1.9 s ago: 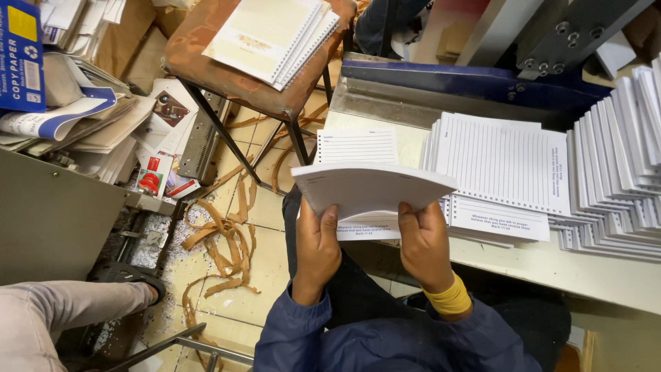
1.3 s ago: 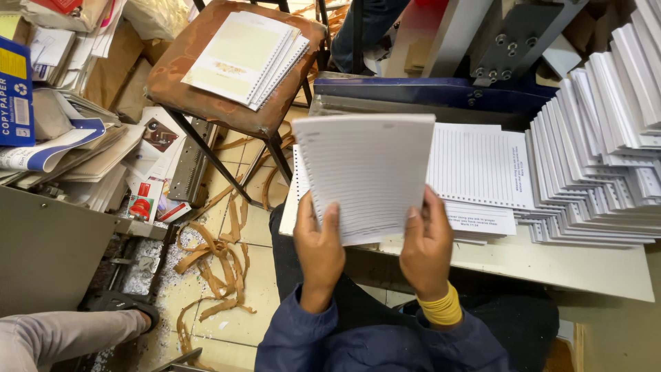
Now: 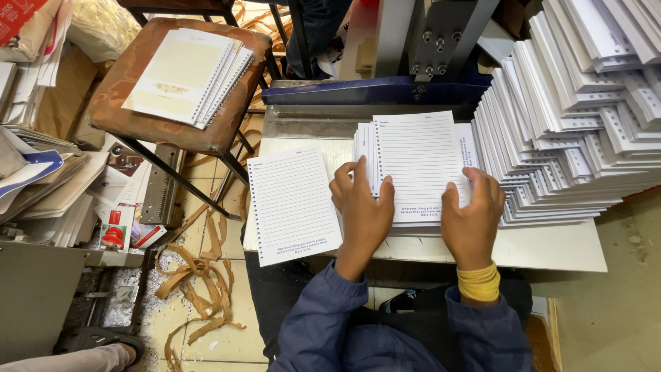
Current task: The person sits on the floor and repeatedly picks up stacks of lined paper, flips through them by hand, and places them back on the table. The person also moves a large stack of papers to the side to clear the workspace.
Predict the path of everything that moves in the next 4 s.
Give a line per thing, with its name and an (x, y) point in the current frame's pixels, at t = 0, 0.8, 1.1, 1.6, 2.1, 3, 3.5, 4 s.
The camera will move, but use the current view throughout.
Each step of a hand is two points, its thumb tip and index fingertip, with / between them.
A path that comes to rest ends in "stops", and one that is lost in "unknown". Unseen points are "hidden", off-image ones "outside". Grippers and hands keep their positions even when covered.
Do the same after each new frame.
thin sheaf of lined punched paper: (420, 167) (420, 168) (420, 172) (427, 205) (429, 215) (429, 217) (430, 216) (440, 238)
criss-crossed pile of lined paper sets: (417, 183) (416, 187) (416, 191) (421, 215) (423, 224) (422, 225) (423, 224) (432, 244)
left hand: (389, 187)/(364, 167) (368, 205)/(350, 200) (375, 211)/(352, 203) (388, 255)/(356, 236) (383, 270)/(351, 248) (407, 273)/(349, 251) (405, 270)/(357, 248) (384, 294)/(374, 278)
right hand: (454, 192)/(465, 177) (485, 215)/(459, 218) (482, 221)/(457, 226) (488, 253)/(469, 249) (499, 274)/(495, 259) (488, 296)/(445, 274) (450, 261)/(445, 246) (470, 281)/(463, 261)

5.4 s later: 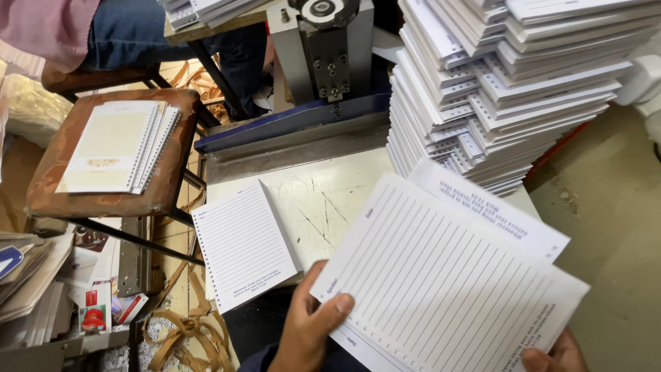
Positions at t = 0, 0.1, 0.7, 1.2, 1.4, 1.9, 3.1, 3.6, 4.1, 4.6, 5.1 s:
thin sheaf of lined punched paper: (444, 289) (463, 255) outside outside outside outside outside stops
criss-crossed pile of lined paper sets: (449, 284) (466, 249) outside outside outside outside outside stops
left hand: (352, 307)/(358, 278) (345, 271)/(354, 245) outside outside outside outside outside outside outside outside outside
right hand: (524, 357)/(525, 314) (559, 335)/(553, 283) outside outside outside outside (568, 190)/(538, 199) (553, 242)/(532, 246) (542, 257)/(524, 259) (523, 264)/(509, 267) (387, 144)/(367, 105)

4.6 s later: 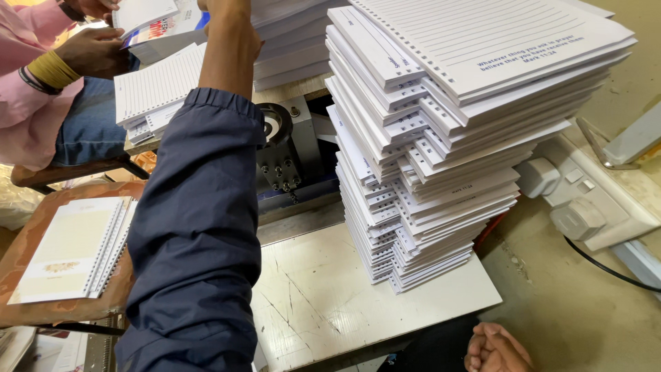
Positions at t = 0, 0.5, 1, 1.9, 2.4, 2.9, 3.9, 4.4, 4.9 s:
thick block of lined punched paper: (287, 16) (238, 20) (183, 34) outside outside (334, 346) (321, 318) (321, 321) (314, 310)
left hand: (230, 50)/(240, 38) outside/(179, 29) (103, 33)/(136, 44) outside outside/(275, 370) outside/(256, 313) outside/(244, 272) (246, 366)/(254, 275) (253, 364)/(259, 268)
right hand: (490, 336)/(478, 339) (307, 294)/(302, 234) outside outside/(405, 362) unknown

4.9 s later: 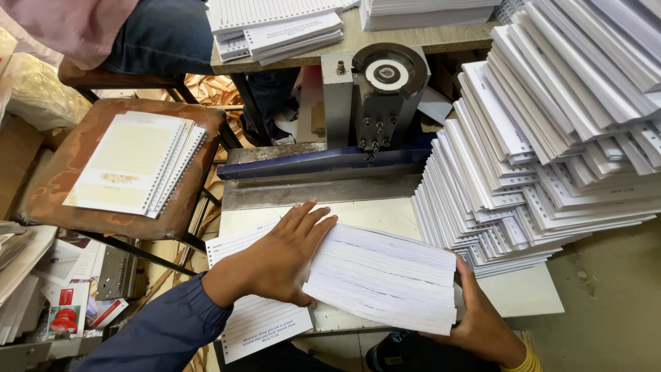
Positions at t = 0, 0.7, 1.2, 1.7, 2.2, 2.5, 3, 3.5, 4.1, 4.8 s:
thick block of lined punched paper: (382, 277) (401, 275) (399, 273) (444, 335) (378, 328) (251, 284) (239, 279) (241, 278) (243, 283) (227, 286)
left hand: (316, 316)/(337, 222) (361, 306)/(404, 236) (364, 297)/(404, 242) outside/(396, 294) (336, 364)/(340, 319) (221, 310)/(233, 287) (205, 302)/(227, 287) (123, 309)/(155, 276) (192, 315)/(226, 287) (243, 309)/(248, 309)
right hand: (421, 339)/(449, 252) (421, 335)/(456, 253) (417, 333)/(458, 261) (599, 358)/(494, 261) (432, 370)/(394, 311) (286, 275)/(270, 259) (264, 258)/(257, 267) (305, 242)/(297, 245) (305, 287)/(291, 259) (293, 335)/(329, 337)

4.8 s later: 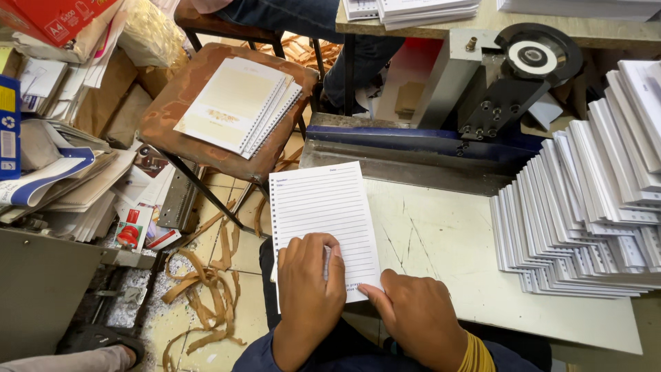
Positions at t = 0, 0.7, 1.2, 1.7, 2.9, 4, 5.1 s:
left hand: (335, 257)/(338, 259) (336, 249)/(331, 255) (360, 264)/(329, 251) (366, 260)/(332, 252) (343, 262)/(340, 252) (351, 270)/(338, 253) (368, 269)/(331, 233)
right hand: (364, 297)/(397, 308) (370, 299)/(394, 311) (380, 298)/(391, 315) (365, 303)/(391, 312) stops

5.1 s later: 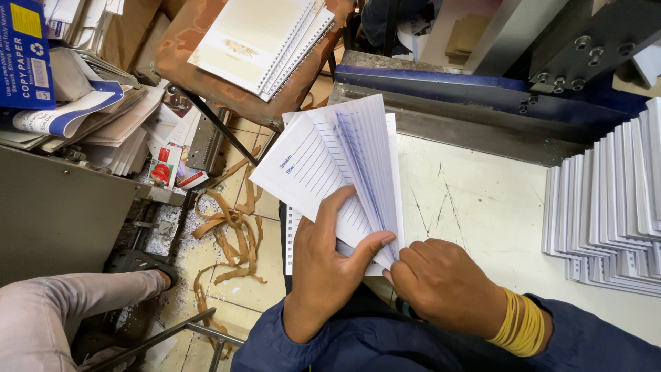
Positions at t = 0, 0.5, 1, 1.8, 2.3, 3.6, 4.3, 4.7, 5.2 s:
left hand: (390, 241)/(351, 196) (361, 238)/(354, 186) (401, 245)/(353, 186) (395, 242)/(353, 186) (395, 241)/(353, 185) (399, 243)/(355, 191) (394, 242)/(356, 192) (366, 243)/(349, 189) (399, 241)/(356, 192)
right hand: (384, 279)/(416, 290) (387, 280)/(417, 291) (388, 278)/(416, 291) (388, 280)/(416, 291) (389, 277)/(416, 289) (404, 272)/(419, 290) (400, 274)/(418, 291) (401, 273)/(417, 291) (408, 273)/(419, 292)

